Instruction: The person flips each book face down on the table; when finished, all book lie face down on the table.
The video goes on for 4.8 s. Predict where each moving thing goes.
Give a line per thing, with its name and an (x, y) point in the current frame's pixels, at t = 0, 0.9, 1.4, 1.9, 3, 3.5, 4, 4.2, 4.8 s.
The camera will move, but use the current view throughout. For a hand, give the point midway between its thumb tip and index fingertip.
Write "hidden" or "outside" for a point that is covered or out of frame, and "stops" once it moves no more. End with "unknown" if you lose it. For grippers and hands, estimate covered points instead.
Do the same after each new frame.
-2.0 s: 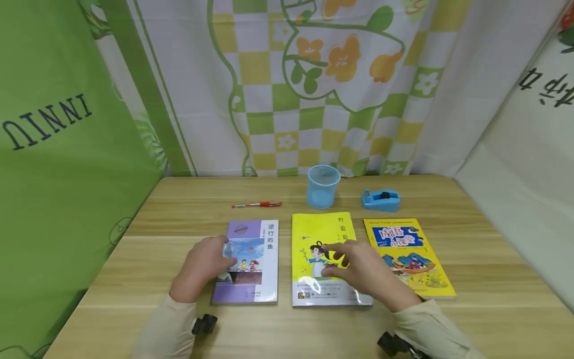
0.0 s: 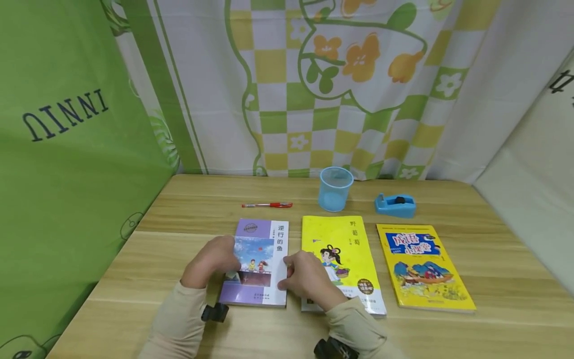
purple book: (257, 260) (254, 254) (252, 252) (256, 250) (265, 250) stops
left hand: (238, 262) (233, 252) (239, 237) (250, 232) (265, 234) (269, 234) stops
right hand: (286, 282) (281, 268) (275, 270) (275, 271) (271, 250) stops

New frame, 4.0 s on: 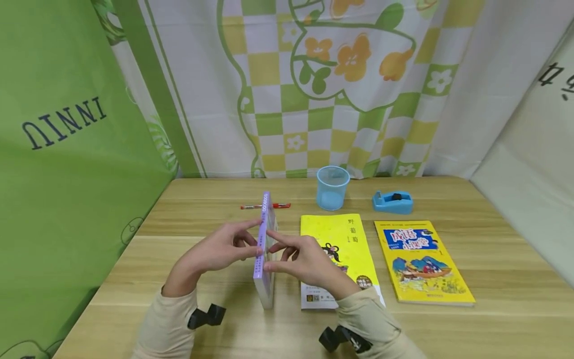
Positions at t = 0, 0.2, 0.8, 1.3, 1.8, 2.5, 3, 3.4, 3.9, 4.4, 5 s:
purple book: (265, 249) (266, 249) (267, 249) (269, 249) (273, 249) (283, 251) (286, 251) (284, 252) (272, 253) (261, 256) (258, 257)
left hand: (268, 233) (269, 233) (268, 230) (270, 232) (273, 240) (282, 247) (285, 250) (283, 250) (269, 252) (258, 255) (256, 257)
right hand: (269, 247) (269, 248) (271, 246) (276, 243) (282, 241) (295, 239) (304, 241) (306, 242) (300, 251) (290, 258) (289, 262)

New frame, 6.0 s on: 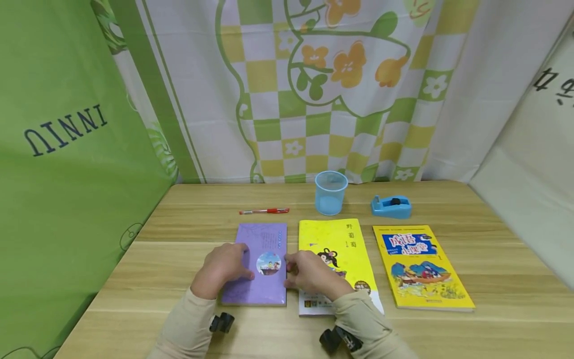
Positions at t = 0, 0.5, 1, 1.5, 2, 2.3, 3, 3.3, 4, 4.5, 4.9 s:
left hand: (254, 263) (271, 245) (313, 237) (319, 235) (316, 242) (315, 249) (314, 264) (314, 265) (310, 254) (313, 233) (314, 221)
right hand: (288, 278) (295, 258) (351, 244) (365, 244) (366, 249) (365, 258) (364, 264) (365, 264) (365, 264) (363, 265) (351, 267)

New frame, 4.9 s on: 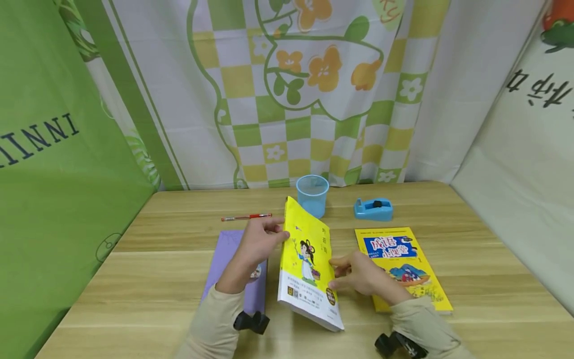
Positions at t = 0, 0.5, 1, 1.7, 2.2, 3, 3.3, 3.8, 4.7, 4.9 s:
yellow and white book with cartoon girl: (308, 261) (306, 261) (312, 262) (313, 263) (320, 265) (330, 266) (335, 267) (340, 269) (320, 268) (318, 269)
left hand: (292, 227) (299, 225) (314, 231) (315, 230) (321, 243) (323, 254) (326, 257) (326, 259) (307, 260) (305, 261)
right hand: (331, 272) (320, 273) (319, 273) (323, 248) (329, 246) (348, 245) (357, 246) (368, 252) (358, 270) (357, 279)

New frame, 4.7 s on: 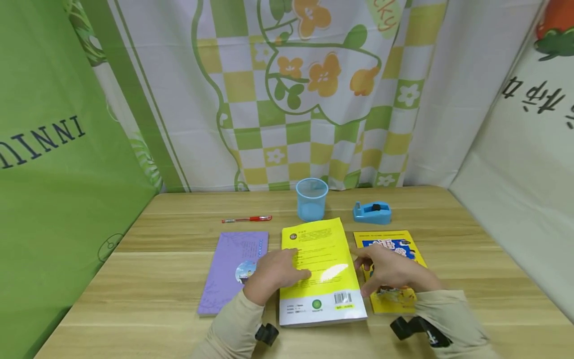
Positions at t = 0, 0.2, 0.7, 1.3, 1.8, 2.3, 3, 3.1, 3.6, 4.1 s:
left hand: (306, 261) (304, 262) (304, 264) (303, 264) (304, 254) (358, 250) (391, 250) (389, 252) (380, 260) (379, 261)
right hand: (356, 272) (355, 280) (355, 287) (353, 287) (353, 273) (373, 237) (415, 238) (416, 240) (415, 251) (415, 261)

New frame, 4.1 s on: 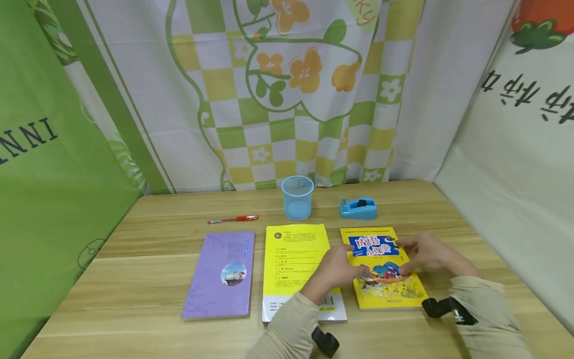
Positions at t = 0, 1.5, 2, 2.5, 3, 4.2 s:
golden yellow book with blue title panel: (383, 266) (375, 259) (374, 256) (373, 256) (373, 256) (385, 258)
left hand: (364, 257) (363, 236) (370, 236) (370, 235) (371, 236) (372, 269)
right hand: (400, 255) (379, 254) (374, 246) (373, 240) (379, 233) (412, 244)

